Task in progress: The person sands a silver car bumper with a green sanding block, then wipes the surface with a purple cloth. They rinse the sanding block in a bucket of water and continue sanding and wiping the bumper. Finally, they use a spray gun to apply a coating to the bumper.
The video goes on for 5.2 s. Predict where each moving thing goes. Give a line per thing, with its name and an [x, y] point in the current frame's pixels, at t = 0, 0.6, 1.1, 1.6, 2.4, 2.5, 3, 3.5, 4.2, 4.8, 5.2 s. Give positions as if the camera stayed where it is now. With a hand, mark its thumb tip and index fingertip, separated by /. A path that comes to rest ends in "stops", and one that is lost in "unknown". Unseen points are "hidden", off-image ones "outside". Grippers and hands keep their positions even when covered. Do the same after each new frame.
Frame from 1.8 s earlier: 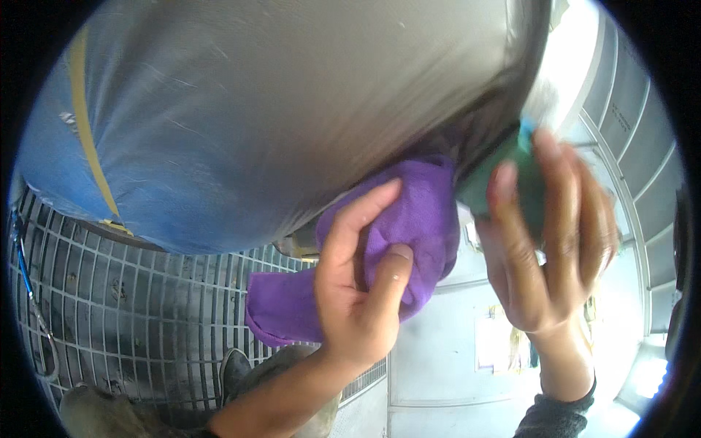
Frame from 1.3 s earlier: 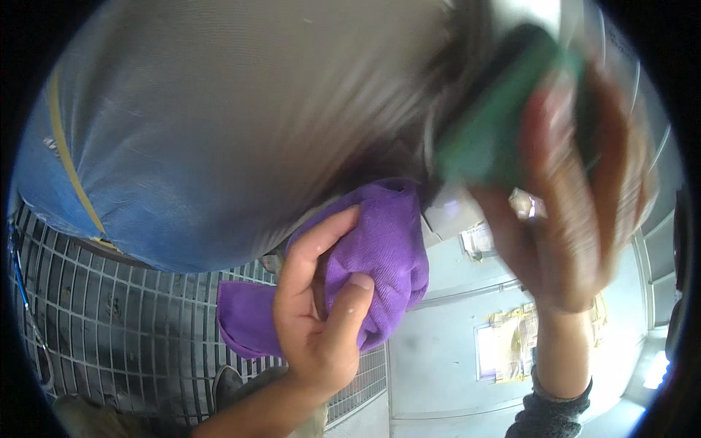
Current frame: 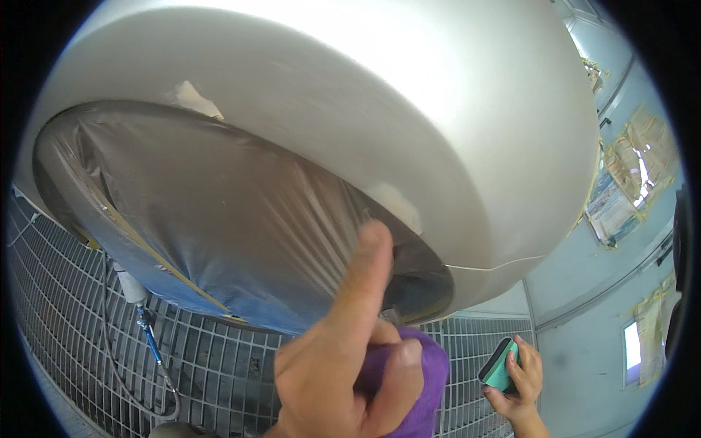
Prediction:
green sanding block: [501, 366] [506, 357] [444, 268] [456, 257] [507, 244] [493, 247] [498, 242] [501, 238] [502, 251] [520, 232] [507, 274]
purple cloth: [411, 378] [399, 371] [386, 380] [352, 377] [349, 365] [348, 366] [346, 373] [343, 373] [346, 372] [347, 375] [343, 371]
left hand: [397, 346]/[351, 240] [386, 307]/[391, 218] [351, 343]/[358, 310] [320, 339]/[328, 316] [306, 325]/[316, 306] [303, 326]/[312, 307] [295, 335]/[306, 315] [294, 333]/[304, 317] [299, 333]/[308, 314] [299, 332]/[309, 311] [290, 327]/[304, 309]
right hand: [481, 386]/[506, 354] [489, 380]/[518, 343] [433, 301]/[420, 288] [415, 304]/[378, 305] [467, 289]/[433, 291] [469, 288]/[429, 291] [456, 283]/[408, 295] [462, 283]/[409, 295] [472, 291]/[423, 300] [508, 265]/[452, 276] [503, 279]/[477, 278]

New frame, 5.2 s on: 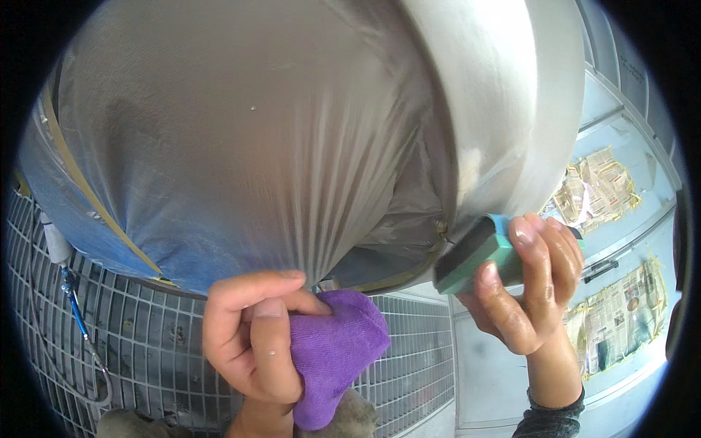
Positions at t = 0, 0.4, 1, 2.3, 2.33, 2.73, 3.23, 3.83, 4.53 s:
green sanding block: [493, 256] [498, 198] [435, 173] [432, 179] [438, 178] [486, 189] [511, 230] [378, 22] [409, 89]
purple cloth: [334, 350] [334, 353] [353, 352] [313, 374] [305, 373] [279, 361] [288, 354] [238, 344] [147, 348]
left hand: [266, 299]/[282, 276] [274, 302]/[287, 279] [275, 308]/[287, 284] [218, 322]/[228, 288] [216, 322]/[224, 288] [206, 315]/[204, 275] [240, 319]/[215, 274] [161, 287]/[172, 261] [76, 287]/[95, 258]
right hand: [477, 261]/[480, 255] [480, 217]/[518, 173] [429, 199]/[419, 194] [388, 246]/[340, 258] [382, 250]/[331, 259] [423, 240]/[388, 245] [482, 246]/[474, 248] [394, 141]/[303, 1] [381, 172]/[280, 98]

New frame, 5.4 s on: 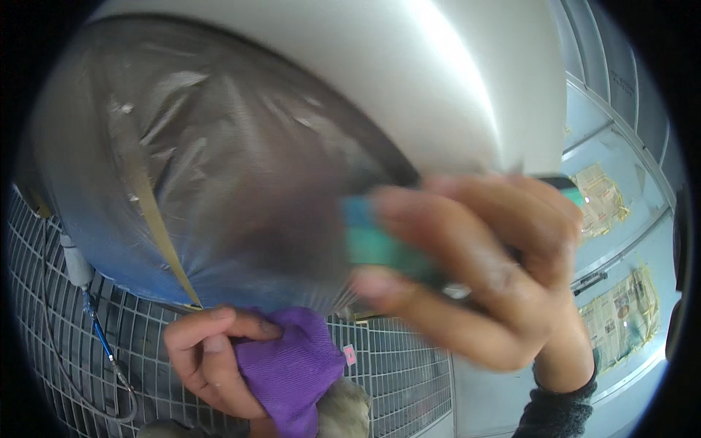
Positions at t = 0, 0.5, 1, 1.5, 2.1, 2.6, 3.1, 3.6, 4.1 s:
green sanding block: [438, 232] [479, 251] [491, 234] [514, 205] [508, 236] [509, 187] [481, 269] [470, 273] [513, 282]
purple cloth: [290, 365] [303, 361] [315, 362] [312, 373] [252, 375] [258, 367] [262, 366] [255, 360] [268, 370]
left hand: [225, 349]/[206, 301] [250, 353]/[236, 304] [262, 366]/[248, 306] [274, 365]/[245, 312] [215, 376]/[160, 320] [188, 360]/[162, 305] [236, 375]/[172, 307] [245, 366]/[174, 311] [232, 372]/[185, 317]
right hand: [406, 272]/[374, 280] [458, 275]/[461, 262] [483, 251]/[517, 203] [478, 235]/[529, 187] [483, 237]/[533, 196] [471, 214]/[531, 154] [458, 277]/[483, 258] [458, 278]/[464, 273] [461, 299]/[451, 284]

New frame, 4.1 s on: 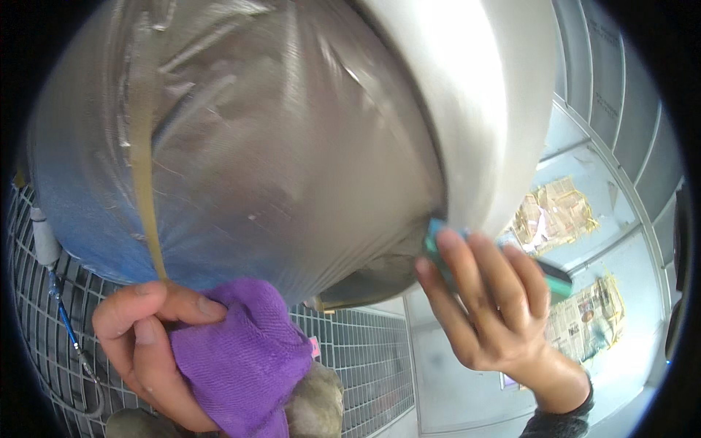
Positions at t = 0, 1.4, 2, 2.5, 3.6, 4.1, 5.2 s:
green sanding block: [495, 263] [325, 359] [324, 360] [325, 360] [378, 346] [453, 263] [364, 345]
purple cloth: [241, 354] [314, 330] [321, 331] [318, 332] [334, 326] [374, 306] [437, 62]
left hand: [200, 357]/[146, 289] [363, 263]/[415, 189] [356, 290]/[400, 230] [354, 288]/[408, 237] [335, 273]/[403, 231] [326, 245]/[399, 173] unknown
right hand: [441, 279]/[432, 263] [324, 375]/[330, 350] [319, 376]/[322, 350] [321, 377]/[326, 352] [360, 372]/[384, 343] [412, 283]/[462, 264] [354, 370]/[372, 349]

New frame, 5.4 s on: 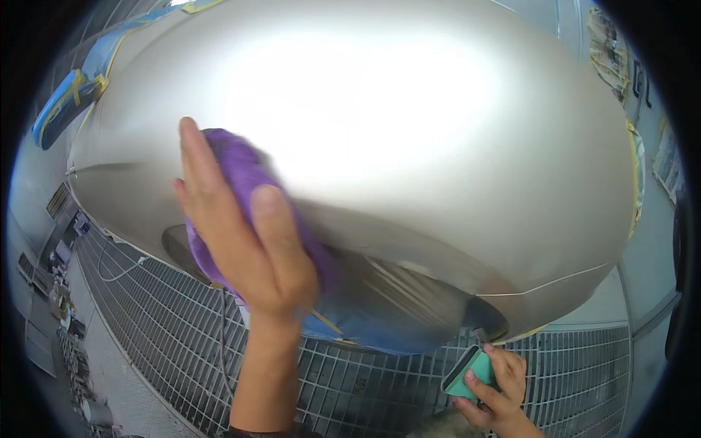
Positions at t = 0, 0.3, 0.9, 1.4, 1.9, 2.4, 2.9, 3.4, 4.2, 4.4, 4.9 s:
green sanding block: [468, 374] [466, 378] [469, 380] [467, 387] [469, 391] [466, 389] [486, 386] [520, 289] [472, 248] [471, 254] [372, 205]
purple cloth: [250, 203] [388, 256] [355, 246] [272, 327] [368, 309] [358, 308] [363, 313] [339, 381] [345, 397] [345, 398] [401, 411]
left hand: [272, 192]/[195, 128] [495, 289]/[514, 211] [345, 215]/[322, 139] [233, 315]/[184, 267] [368, 302]/[394, 255] [345, 302]/[383, 256] [345, 300]/[408, 260] [400, 405]/[428, 377] outside/[429, 416] [413, 434]/[432, 409] [399, 403]/[414, 383]
right hand: [459, 396]/[469, 375] [456, 402]/[465, 379] [454, 403]/[465, 378] [458, 404]/[471, 383] [457, 409]/[474, 385] [457, 406]/[471, 385] [473, 406]/[490, 385] [495, 326]/[498, 294] [476, 291]/[431, 267] [476, 283]/[422, 267] [410, 320]/[395, 295]

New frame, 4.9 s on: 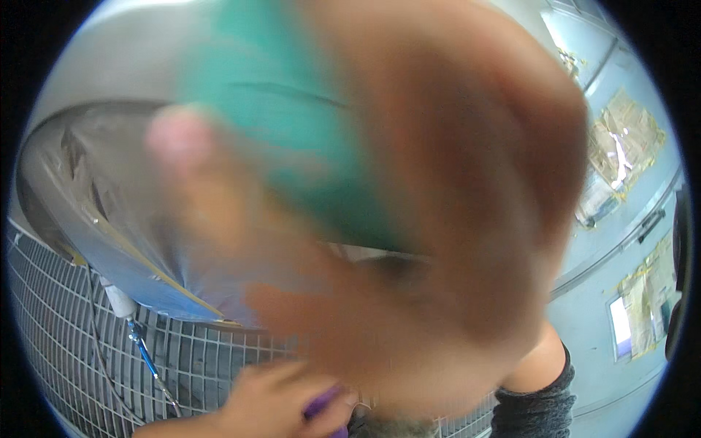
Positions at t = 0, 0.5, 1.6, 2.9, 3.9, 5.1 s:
green sanding block: [296, 120] [346, 357] [361, 348] hidden hidden hidden
purple cloth: [325, 408] [116, 137] [211, 251] hidden hidden hidden
right hand: [334, 293]/[325, 255] [347, 379]/[343, 363] [354, 373]/[361, 348] unknown

